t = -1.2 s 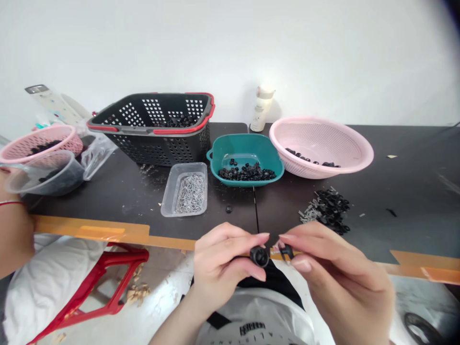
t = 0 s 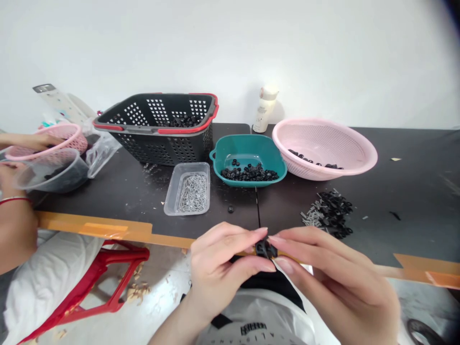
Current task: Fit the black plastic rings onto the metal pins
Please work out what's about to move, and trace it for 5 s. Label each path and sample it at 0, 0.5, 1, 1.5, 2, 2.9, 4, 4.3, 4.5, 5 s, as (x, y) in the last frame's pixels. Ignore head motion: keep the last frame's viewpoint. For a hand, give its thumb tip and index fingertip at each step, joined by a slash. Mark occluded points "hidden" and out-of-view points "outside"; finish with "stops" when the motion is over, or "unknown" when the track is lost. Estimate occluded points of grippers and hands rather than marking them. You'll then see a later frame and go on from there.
black plastic ring housing: (262, 249) (259, 247) (260, 252) (260, 255) (259, 254) (259, 256) (267, 259) (264, 263) (262, 259) (267, 247)
left hand: (280, 262)/(272, 231) (275, 263)/(271, 229) (276, 267)/(274, 233) (280, 273)/(278, 237) (279, 272)/(274, 237) (275, 264)/(273, 238) (272, 276)/(279, 238) (272, 285)/(276, 250) (266, 273)/(271, 249) (261, 253)/(274, 228)
right hand: (279, 259)/(267, 248) (272, 257)/(266, 252) (276, 266)/(269, 259) (272, 266)/(268, 257) (274, 266)/(272, 263) (274, 262)/(267, 263) (266, 276)/(272, 256) (263, 276)/(267, 278) (261, 266)/(266, 273) (262, 260)/(269, 247)

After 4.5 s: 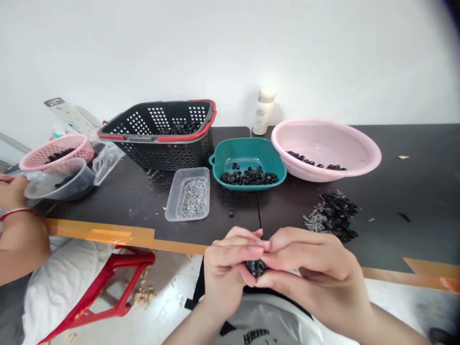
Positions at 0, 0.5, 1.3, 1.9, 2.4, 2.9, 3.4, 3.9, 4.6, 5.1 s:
black plastic ring housing: (255, 267) (260, 255) (251, 247) (250, 248) (221, 236) (176, 226) (156, 202) (187, 214) hidden hidden
left hand: (259, 282)/(263, 257) (254, 262)/(267, 236) (241, 235)/(243, 263) (241, 244)/(246, 255) (212, 230)/(227, 242) (178, 221)/(183, 239) (158, 207)/(158, 201) (178, 207)/(192, 228) (225, 241)/(233, 242) (218, 231)/(220, 241)
right hand: (254, 275)/(259, 282) (256, 268)/(261, 255) (250, 255)/(243, 244) (249, 259)/(246, 243) (221, 243)/(223, 246) (191, 241)/(190, 231) (214, 233)/(211, 234) (220, 226)/(214, 219) (231, 245)/(226, 250) (229, 218)/(223, 216)

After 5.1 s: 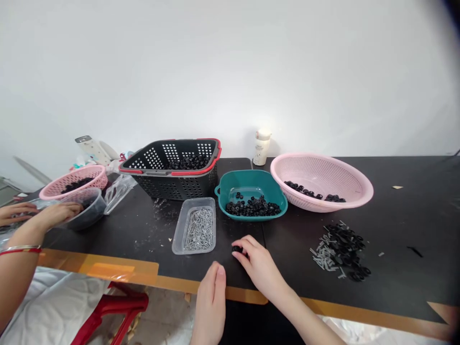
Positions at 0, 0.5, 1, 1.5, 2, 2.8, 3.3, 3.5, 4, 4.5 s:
black plastic ring housing: hidden hidden (219, 270) (218, 265) (221, 261) (231, 271) (230, 268) (246, 274) hidden hidden
black plastic ring: (236, 249) (247, 263) (246, 265) (244, 262) (244, 261) hidden hidden hidden (242, 262) hidden
left hand: (226, 265)/(227, 277) (232, 272)/(238, 283) (215, 265)/(225, 283) (206, 259)/(227, 280) (212, 249)/(227, 276) (223, 258)/(232, 282) (220, 255)/(233, 282) (249, 272)/(249, 280) (242, 273)/(255, 296) (237, 253)/(243, 272)
right hand: (236, 251)/(230, 249) (245, 266)/(242, 266) (243, 267)/(246, 269) (245, 266)/(242, 261) (245, 266)/(241, 260) (246, 265)/(240, 255) (246, 265)/(240, 256) (249, 264)/(240, 254) (248, 281)/(237, 277) (241, 254)/(236, 259)

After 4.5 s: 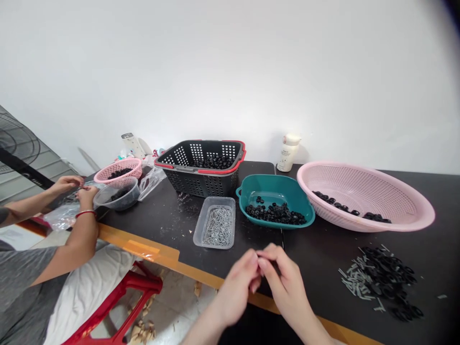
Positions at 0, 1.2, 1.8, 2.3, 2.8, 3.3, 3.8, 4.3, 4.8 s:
left hand: (257, 253)/(261, 273) (245, 256)/(247, 269) (242, 270)/(247, 275) (245, 272)/(245, 282) (245, 268)/(243, 283) (242, 264)/(244, 277) (244, 268)/(249, 282) (256, 321)/(261, 324) outside
right hand: (261, 254)/(255, 259) (241, 249)/(245, 261) (243, 257)/(247, 270) (244, 263)/(246, 274) (247, 259)/(249, 271) (245, 253)/(247, 271) (247, 259)/(249, 281) (252, 303)/(260, 326) outside

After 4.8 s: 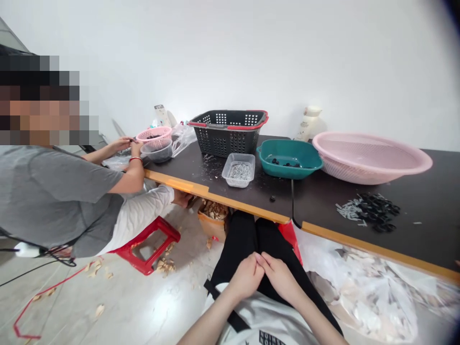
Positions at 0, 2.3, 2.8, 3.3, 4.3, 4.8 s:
left hand: (260, 260)/(265, 269) (253, 266)/(252, 269) (267, 243)/(272, 259) (273, 188)/(275, 203) (270, 182)/(270, 193) (274, 187)/(272, 193)
right hand: (257, 253)/(260, 268) (268, 248)/(266, 251) (273, 244)/(268, 249) (280, 191)/(279, 199) (275, 190)/(272, 188) (277, 190)/(275, 187)

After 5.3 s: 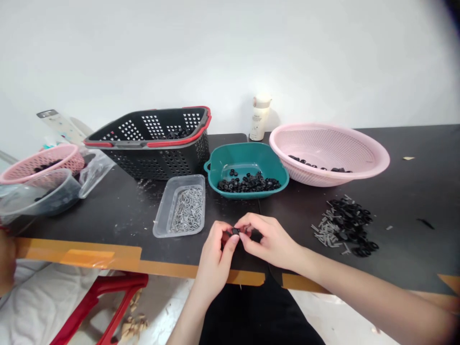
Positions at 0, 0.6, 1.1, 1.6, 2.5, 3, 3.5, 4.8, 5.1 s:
black plastic ring housing: (234, 232) (236, 234) (234, 236) (228, 242) (212, 258) hidden hidden hidden hidden
left hand: (233, 235)/(235, 235) (235, 235)/(240, 245) (229, 236)/(233, 233) (226, 234)/(232, 251) (213, 261)/(223, 257) (176, 317)/(190, 299) (165, 307)/(184, 298) (202, 293)/(202, 285) outside
right hand: (242, 237)/(237, 232) (242, 241)/(233, 235) (240, 241)/(239, 241) (233, 244)/(239, 251) (212, 253)/(233, 274) (163, 316)/(186, 336) (163, 307)/(167, 321) outside (239, 253)/(232, 243)

